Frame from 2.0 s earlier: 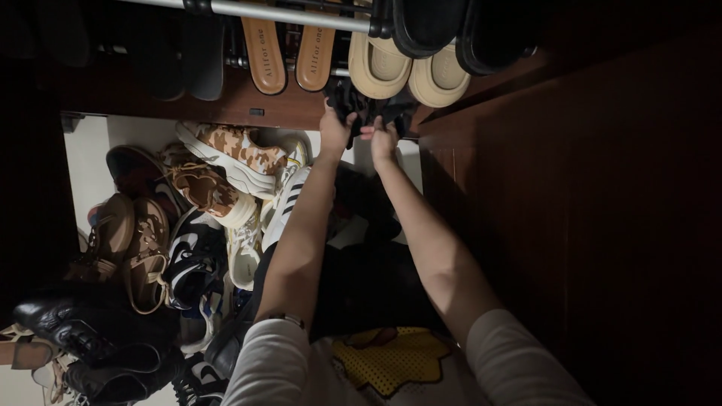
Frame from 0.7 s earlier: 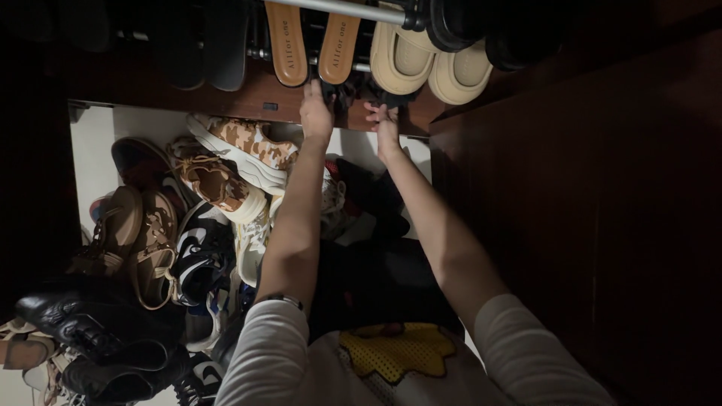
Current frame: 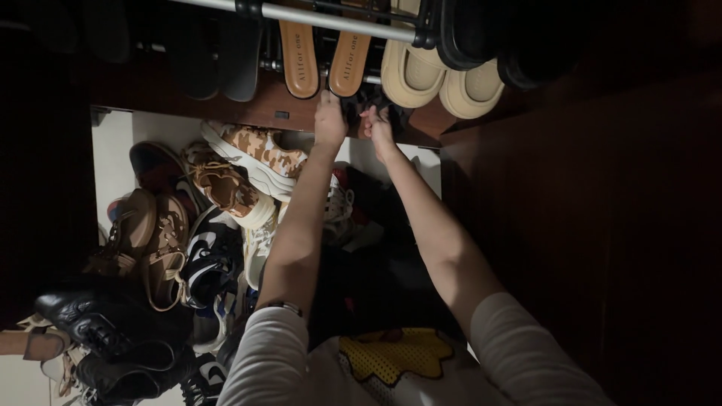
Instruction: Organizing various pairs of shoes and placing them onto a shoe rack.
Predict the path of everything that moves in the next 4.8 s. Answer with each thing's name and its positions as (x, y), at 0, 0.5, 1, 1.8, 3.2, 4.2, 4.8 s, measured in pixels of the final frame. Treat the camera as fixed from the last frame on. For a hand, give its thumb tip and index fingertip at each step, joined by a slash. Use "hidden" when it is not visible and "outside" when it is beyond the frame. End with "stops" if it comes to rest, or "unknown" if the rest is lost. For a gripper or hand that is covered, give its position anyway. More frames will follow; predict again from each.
black sandal: (352, 107) (350, 104) (347, 83) stops
black sandal: (390, 113) (389, 103) (395, 89) stops
left hand: (339, 116)/(336, 87) (336, 112)/(324, 81) (320, 156)/(304, 119) (300, 252)/(266, 219) unknown
right hand: (373, 104)/(366, 113) (376, 103)/(377, 99) (346, 143)/(346, 109) (300, 234)/(301, 193) unknown

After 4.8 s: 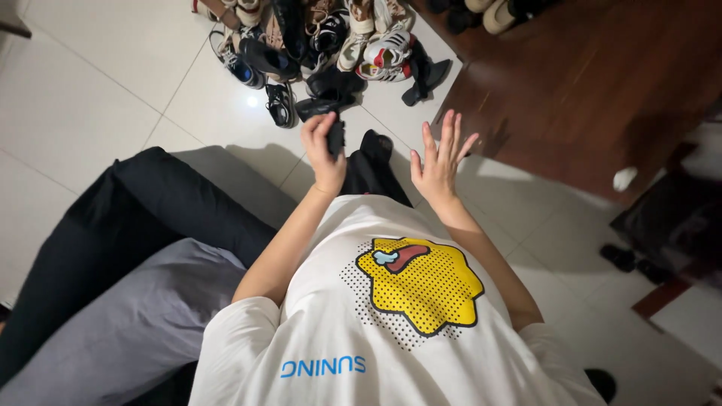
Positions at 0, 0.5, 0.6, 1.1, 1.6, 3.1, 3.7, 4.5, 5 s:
small black cloth: (335, 138) (312, 113) (308, 105) (265, 64) (271, 23) outside outside outside hidden
black leather shoe: (290, 25) (290, 25) (290, 25) (290, 25) (290, 25) (290, 25) (290, 25) (290, 25) (293, 8)
left hand: (339, 137)/(334, 113) (316, 114)/(301, 91) (314, 110)/(297, 83) (271, 69)/(252, 37) (278, 33)/outside outside outside outside (306, 32)/(302, 30)
right hand: (413, 149)/(425, 121) (398, 92)/(407, 53) (386, 86)/(393, 47) (338, 57)/(335, 13) (325, 2)/outside outside outside outside (323, 40)/(319, 15)

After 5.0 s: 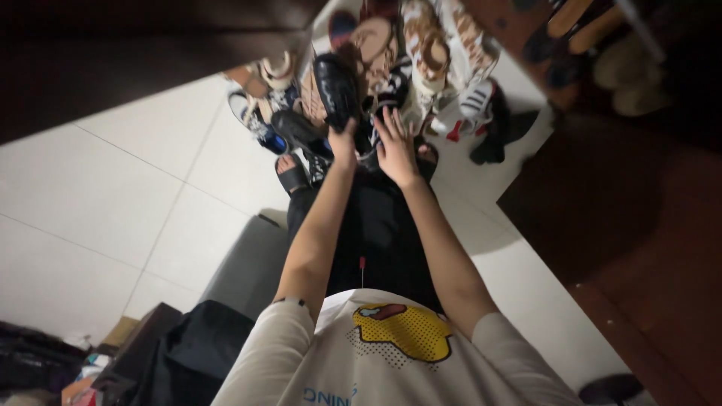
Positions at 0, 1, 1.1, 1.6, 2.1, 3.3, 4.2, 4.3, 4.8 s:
small black cloth: hidden hidden hidden hidden hidden (359, 179) (464, 256) (461, 252) (474, 282)
black leather shoe: (335, 90) (353, 89) (353, 89) (423, 91) (441, 93) (441, 93) hidden hidden hidden
tan thong sandal: hidden hidden hidden (351, 73) (351, 73) (365, 149) (401, 252) (401, 246) (446, 246)
tan thong sandal: (378, 51) (378, 51) (378, 51) (378, 51) (378, 51) (441, 143) (531, 347) (525, 348) (522, 348)
left hand: (353, 117)/(345, 108) (363, 132)/(351, 127) (363, 132)/(357, 132) (401, 136)/(395, 133) (368, 119)/(362, 95) (370, 181)/(362, 173) (476, 285)/(430, 252) (473, 285)/(434, 250) (469, 298)/(471, 267)
right hand: (381, 145)/(376, 116) (361, 133)/(366, 117) (364, 132)/(367, 116) (433, 133)/(421, 120) (393, 121)/(404, 108) (429, 178)/(438, 183) (505, 334)/(495, 325) (491, 341)/(477, 330) (507, 332)/(487, 319)

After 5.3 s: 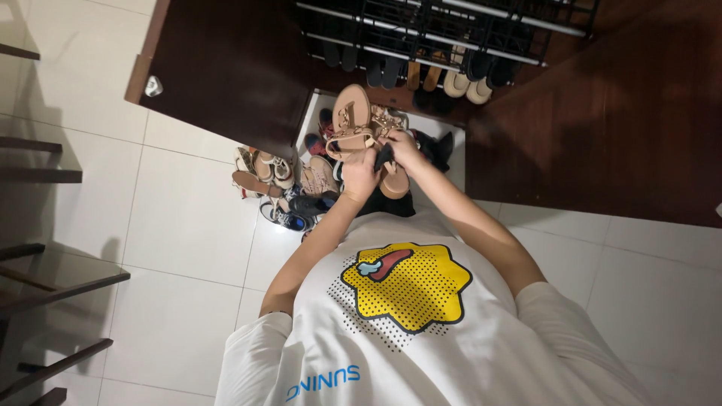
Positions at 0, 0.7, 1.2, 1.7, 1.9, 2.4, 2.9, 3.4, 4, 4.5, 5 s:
small black cloth: (382, 156) (398, 162) (379, 144) (384, 149) (385, 147) (382, 153) (379, 151) (380, 152) (401, 161) (429, 155) (435, 174)
tan thong sandal: (352, 122) (377, 104) (378, 105) (383, 102) (378, 106) (367, 108) (367, 104) (366, 108) (390, 131) (412, 127) (415, 152)
tan thong sandal: (391, 150) (407, 111) (409, 110) (420, 101) (422, 99) (415, 104) (418, 103) (415, 103) (431, 132) (447, 121) (446, 143)
left hand: (382, 162)/(375, 154) (395, 171)/(395, 153) (391, 141)/(388, 144) (389, 132)/(388, 128) (392, 132)/(391, 131) (391, 148)/(388, 147) (385, 150)/(386, 146) (388, 153)/(390, 153) (407, 172)/(402, 157) (440, 161)/(430, 150) (452, 186)/(434, 181)
right hand: (378, 141)/(379, 146) (396, 134)/(400, 124) (395, 137)/(400, 128) (397, 141)/(416, 119) (403, 144)/(417, 119) (399, 148)/(410, 123) (407, 149)/(413, 123) (394, 156)/(396, 132) (409, 155)/(415, 143) (430, 149)/(434, 134) (434, 166)/(435, 154)

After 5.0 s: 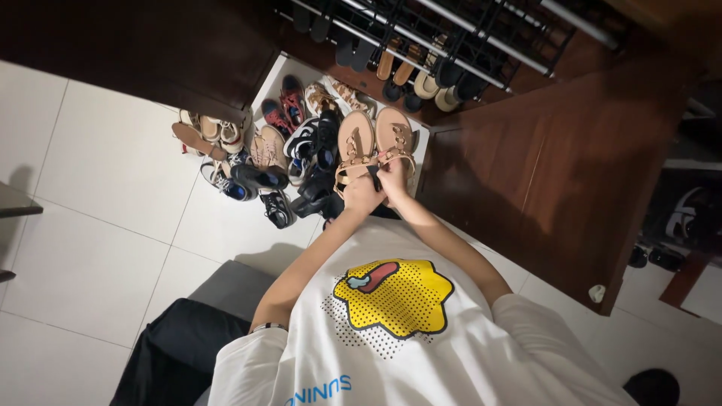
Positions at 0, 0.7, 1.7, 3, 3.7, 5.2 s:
small black cloth: (373, 176) (367, 191) (358, 142) (342, 77) (341, 75) (332, 75)
tan thong sandal: (357, 148) (351, 165) (341, 125) (329, 65) stops
tan thong sandal: (394, 145) (386, 161) (372, 126) (354, 74) (353, 77) (348, 74)
left hand: (387, 193)/(372, 182) (374, 198)/(364, 194) (362, 150)/(350, 141) (335, 80)/(334, 74) (335, 81)/(333, 76) (327, 87)/(320, 70)
right hand: (377, 166)/(380, 154) (368, 180)/(374, 173) (355, 133)/(357, 127) (345, 83)/(348, 73) (343, 90)/(343, 82) (341, 93)/(342, 88)

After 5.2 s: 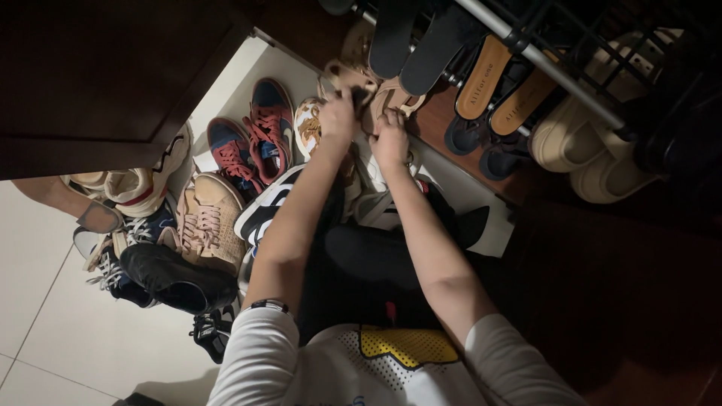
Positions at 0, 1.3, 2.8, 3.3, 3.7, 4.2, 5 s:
black sandal: (466, 133) (466, 133) (453, 135) (456, 138) (448, 127) (452, 132) hidden
black sandal: (502, 159) (502, 159) (483, 156) (502, 166) (479, 141) stops
tan thong sandal: (350, 72) (365, 54) hidden hidden hidden hidden hidden
tan thong sandal: (393, 101) (407, 89) hidden hidden hidden hidden hidden
left hand: (348, 119)/(340, 87) (381, 76)/(382, 80) (446, 167)/(440, 136) (439, 148)/(443, 118) (445, 135)/(447, 115) (436, 145)/(447, 115) (434, 151)/(449, 124)
right hand: (375, 134)/(378, 126) (398, 91)/(397, 86) (460, 173)/(471, 152) (483, 173)/(494, 157) (468, 157)/(485, 145) (451, 151)/(492, 139) (446, 163)/(482, 137)

